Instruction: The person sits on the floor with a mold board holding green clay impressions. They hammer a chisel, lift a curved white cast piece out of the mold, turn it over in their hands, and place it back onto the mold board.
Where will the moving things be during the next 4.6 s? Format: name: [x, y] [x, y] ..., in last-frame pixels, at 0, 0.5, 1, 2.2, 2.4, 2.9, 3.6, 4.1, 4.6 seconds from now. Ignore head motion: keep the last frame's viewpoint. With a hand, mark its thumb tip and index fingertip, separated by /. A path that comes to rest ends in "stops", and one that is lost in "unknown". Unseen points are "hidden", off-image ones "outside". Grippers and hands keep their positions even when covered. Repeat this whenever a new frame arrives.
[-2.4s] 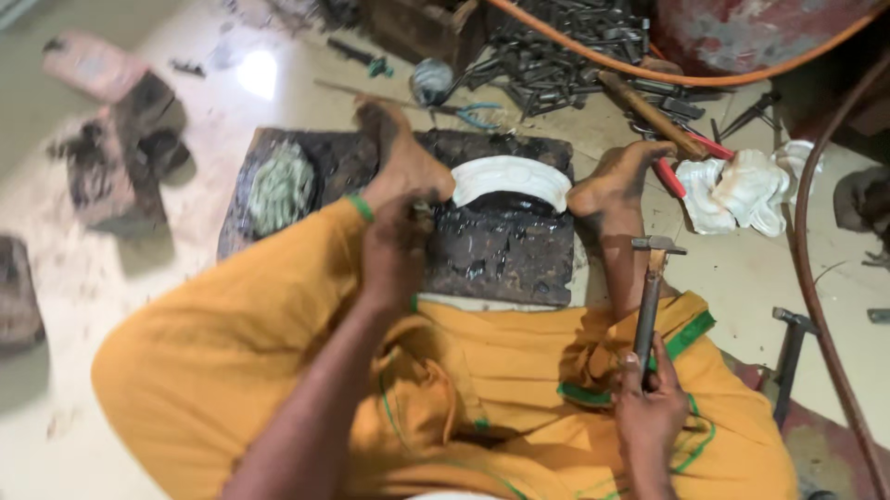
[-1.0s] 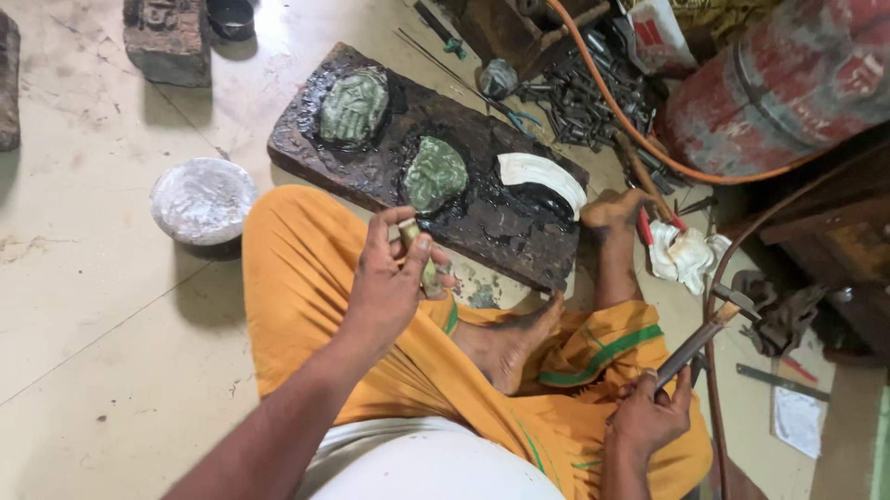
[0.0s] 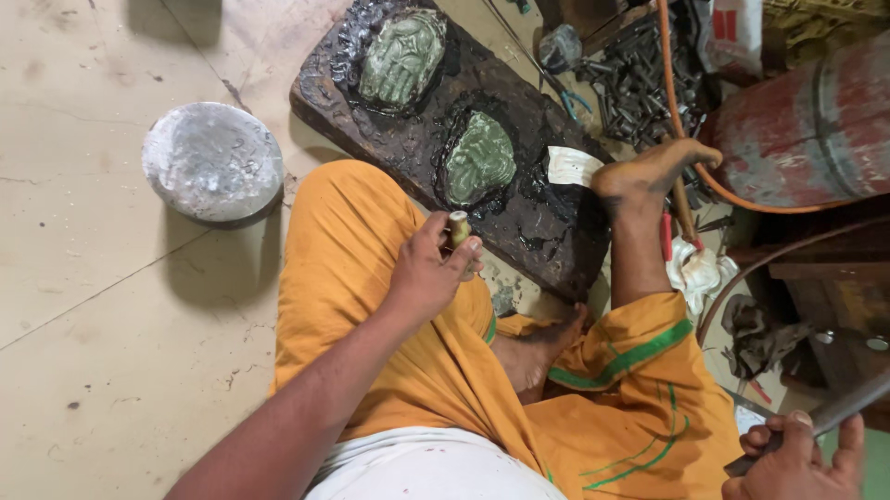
wooden-handled hammer: [829, 417] [806, 261] [663, 148] [741, 126] [643, 136] [642, 147] [641, 160] [751, 121] [622, 172]
short yellowish chisel: [458, 229] [557, 136] [559, 149] [552, 148] [554, 142] [553, 152] [553, 146] [555, 146] [555, 159]
left hand: [474, 240]/[463, 241] [576, 134]/[569, 125] [566, 155]/[568, 135] [558, 155]/[548, 128] [560, 146]/[565, 130] [548, 163]/[560, 145] [553, 150]/[558, 137] [561, 151]/[561, 137] [557, 159]/[565, 142]
right hand: [795, 421]/[855, 421] [774, 302]/[818, 272] [695, 214]/[703, 173] [714, 187]/[703, 161] [683, 190]/[672, 140] [696, 206]/[695, 159] [697, 234]/[683, 191] [692, 192]/[703, 144] [671, 221]/[669, 188]

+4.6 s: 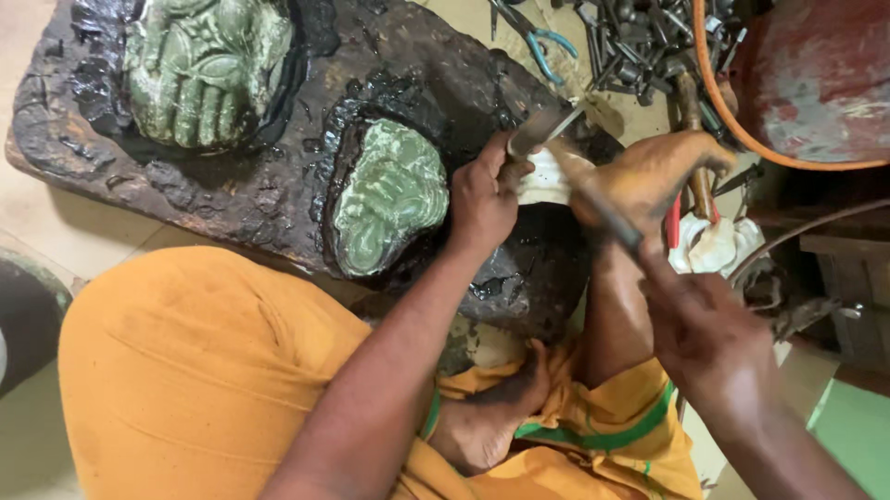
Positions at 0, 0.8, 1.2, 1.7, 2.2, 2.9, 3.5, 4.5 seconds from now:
wooden-handled hammer: [606, 212] [723, 224] [697, 202] [867, 178] [623, 236] [623, 206] [639, 254] [715, 277]
short yellowish chisel: [515, 167] [502, 173] [505, 169] [504, 163] [515, 167] [524, 157] [536, 170] [574, 173]
left hand: [517, 165]/[527, 141] [505, 176]/[509, 160] [508, 178]/[509, 153] [508, 172]/[504, 146] [518, 169]/[514, 148] [527, 171]/[528, 153] [526, 177]/[540, 150] [563, 191]/[571, 164]
right hand: [677, 297]/[677, 250] [726, 334]/[781, 290] [707, 318]/[763, 250] [742, 322]/[779, 256] [669, 313]/[664, 226] [693, 329]/[689, 269] [685, 330]/[702, 286] [688, 347]/[719, 319]

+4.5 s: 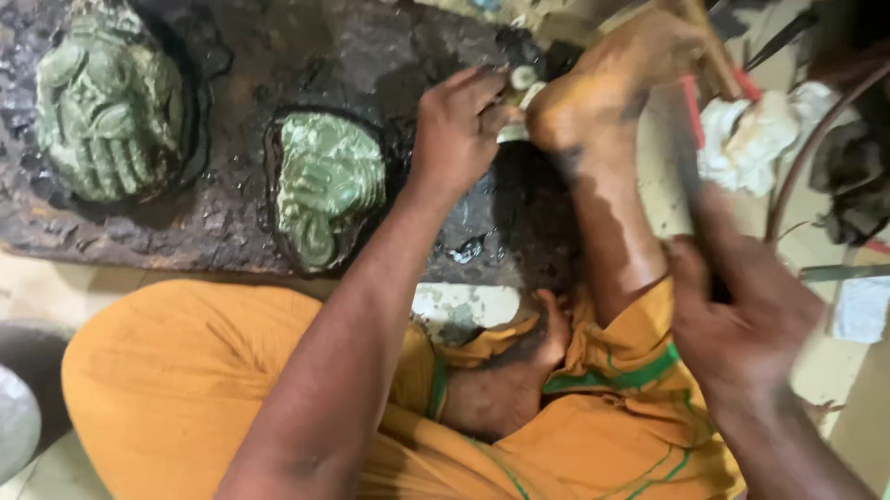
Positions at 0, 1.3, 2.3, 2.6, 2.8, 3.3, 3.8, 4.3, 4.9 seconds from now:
wooden-handled hammer: [684, 153] [633, 162] [725, 251] [707, 407] [691, 398] [597, 379] [425, 426] stops
short yellowish chisel: [517, 89] [509, 96] [385, 197] [158, 407] [35, 424] [164, 427] hidden hidden hidden
curved white cast piece: [516, 122] [516, 122] [516, 122] [516, 122] [516, 122] [516, 122] [516, 122] [536, 131] outside
left hand: [513, 112]/[510, 80] [511, 114]/[506, 90] [396, 203]/[381, 190] [189, 407]/[174, 389] [91, 420]/[59, 407] [201, 438]/[170, 405] [379, 430]/[380, 378] [486, 176]/[505, 77] [468, 53]/outside
right hand: [690, 246]/[718, 202] [652, 251]/[683, 208] [705, 351]/[767, 329] [687, 488]/[725, 466] [670, 497]/[715, 471] outside/[657, 450] [709, 141]/[691, 160] [558, 345]/[561, 329] [572, 346]/[575, 330]

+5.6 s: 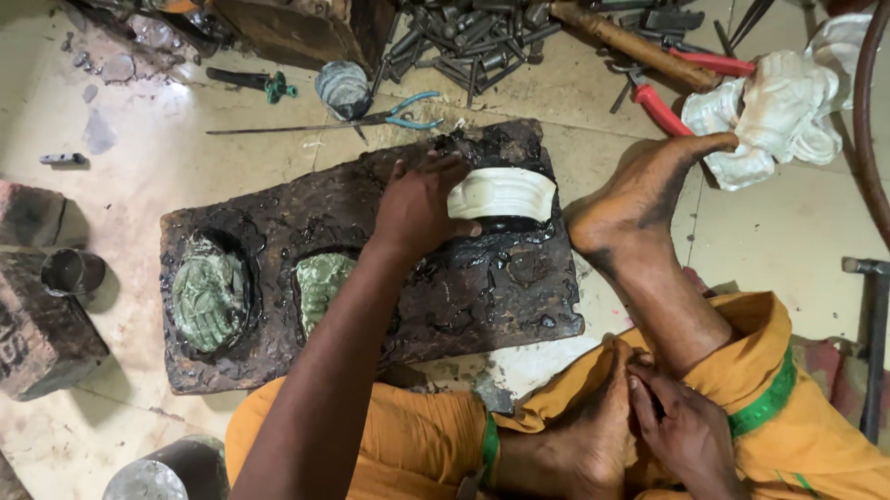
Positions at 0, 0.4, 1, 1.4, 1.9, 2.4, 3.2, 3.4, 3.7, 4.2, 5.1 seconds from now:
wooden-handled hammer: [469, 489] [469, 489] [469, 489] outside [623, 325] [564, 285] [598, 282] [598, 275] [595, 259] [581, 279] [466, 334]
curved white cast piece: [491, 193] [489, 192] [490, 190] [503, 187] [506, 188] [507, 189] [511, 188] [512, 189] [511, 187] [509, 187] [488, 184]
left hand: [470, 235]/[466, 169] [468, 245]/[468, 162] [466, 234]/[462, 158] [498, 213]/[498, 162] [499, 210]/[500, 169] [496, 200]/[500, 173] [496, 211]/[484, 182] [494, 212]/[499, 175] [492, 201]/[486, 179] [504, 207]/[496, 169] [453, 206]/[451, 171]
right hand: [634, 384]/[635, 367] [635, 382]/[638, 369] [631, 373]/[638, 363] [694, 140]/[702, 126] [622, 351]/[648, 304] [567, 292]/[590, 254] [592, 287]/[607, 253] [592, 281]/[607, 249] [578, 268]/[598, 235] [572, 291]/[595, 257] [495, 358]/[493, 307]

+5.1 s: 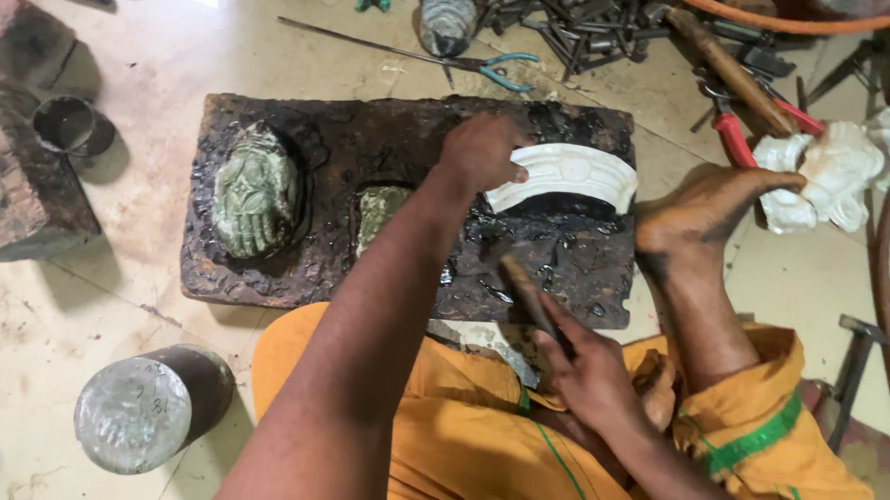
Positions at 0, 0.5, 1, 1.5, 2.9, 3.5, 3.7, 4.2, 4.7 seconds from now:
wooden-handled hammer: [535, 308] [597, 416] [586, 412] [588, 418] [556, 395] [585, 454] stops
curved white cast piece: [563, 171] [561, 166] [563, 140] [562, 165] [588, 208] [577, 433] [576, 444] [547, 432] [564, 495]
left hand: [524, 182]/[530, 147] [489, 223]/[510, 145] [503, 168]/[516, 94] [494, 211]/[506, 141] [532, 265]/[510, 172] [557, 471]/[556, 411] [561, 473]/[568, 427] [520, 467]/[521, 427] [494, 444]/[501, 442]
right hand: [541, 337]/[549, 290] [589, 445]/[598, 406] [588, 437]/[584, 403] [589, 440]/[586, 406] [578, 410]/[575, 382] [605, 463]/[584, 426] [621, 462]/[618, 419] [633, 457]/[615, 426] [661, 477]/[640, 443]

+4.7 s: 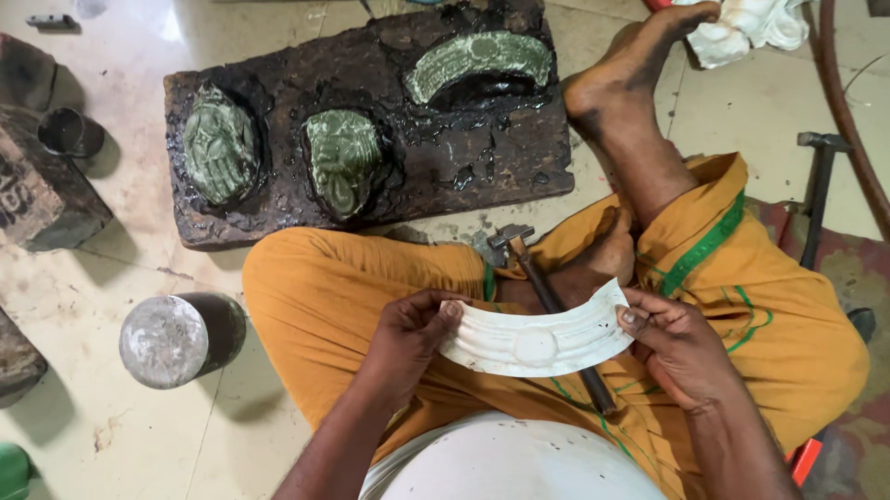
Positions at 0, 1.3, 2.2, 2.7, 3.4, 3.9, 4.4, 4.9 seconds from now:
curved white cast piece: [534, 343] [529, 340] [529, 337] [526, 333] [548, 340] [560, 345] [547, 331] [545, 330]
left hand: [456, 305]/[466, 306] [457, 310]/[467, 322] [443, 306]/[460, 311] [442, 309]/[456, 307] [456, 327]/[478, 319] [472, 336]/[496, 321] [458, 324]/[477, 304] [458, 327]/[472, 301]
right hand: [625, 312]/[606, 293] [617, 307]/[597, 287] [617, 296]/[593, 281] [620, 298]/[597, 280] [627, 295]/[608, 275] [626, 288]/[600, 269] [633, 292]/[616, 271] [630, 292]/[612, 272]

